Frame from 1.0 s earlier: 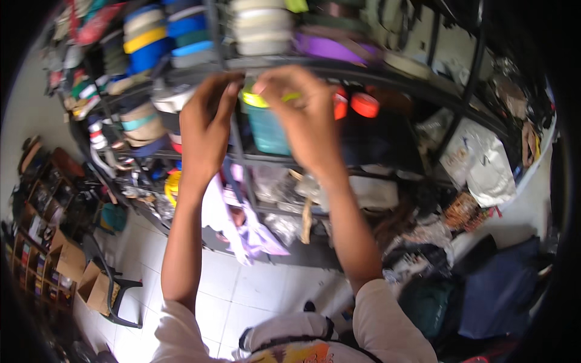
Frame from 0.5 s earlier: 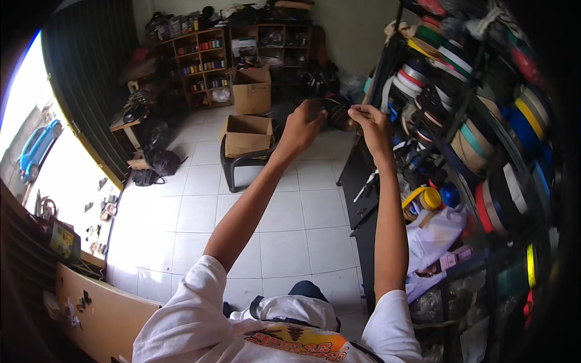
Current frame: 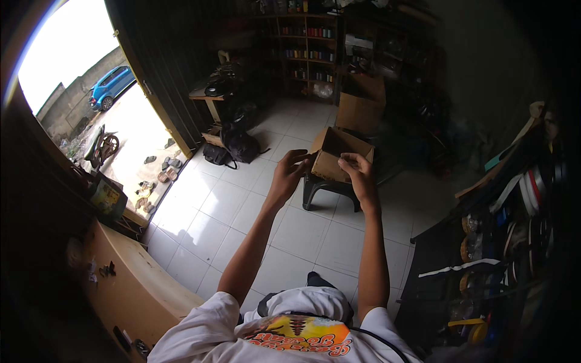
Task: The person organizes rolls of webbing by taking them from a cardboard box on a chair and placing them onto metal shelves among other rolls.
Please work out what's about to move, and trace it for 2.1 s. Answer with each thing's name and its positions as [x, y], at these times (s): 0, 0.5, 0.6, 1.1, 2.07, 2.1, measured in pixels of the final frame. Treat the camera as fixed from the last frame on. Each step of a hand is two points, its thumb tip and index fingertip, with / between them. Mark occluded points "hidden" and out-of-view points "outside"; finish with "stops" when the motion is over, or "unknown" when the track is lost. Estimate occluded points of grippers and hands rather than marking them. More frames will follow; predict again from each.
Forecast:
left hand: [309, 158]/[307, 151] [233, 115]/[232, 116] [232, 107]/[232, 108] [274, 75]/[275, 77] [349, 69]/[351, 71] [351, 70]/[353, 72]
right hand: [342, 159]/[344, 156] [261, 108]/[262, 108] [260, 102]/[262, 103] [293, 87]/[296, 88] [346, 79]/[351, 83] [348, 80]/[352, 84]

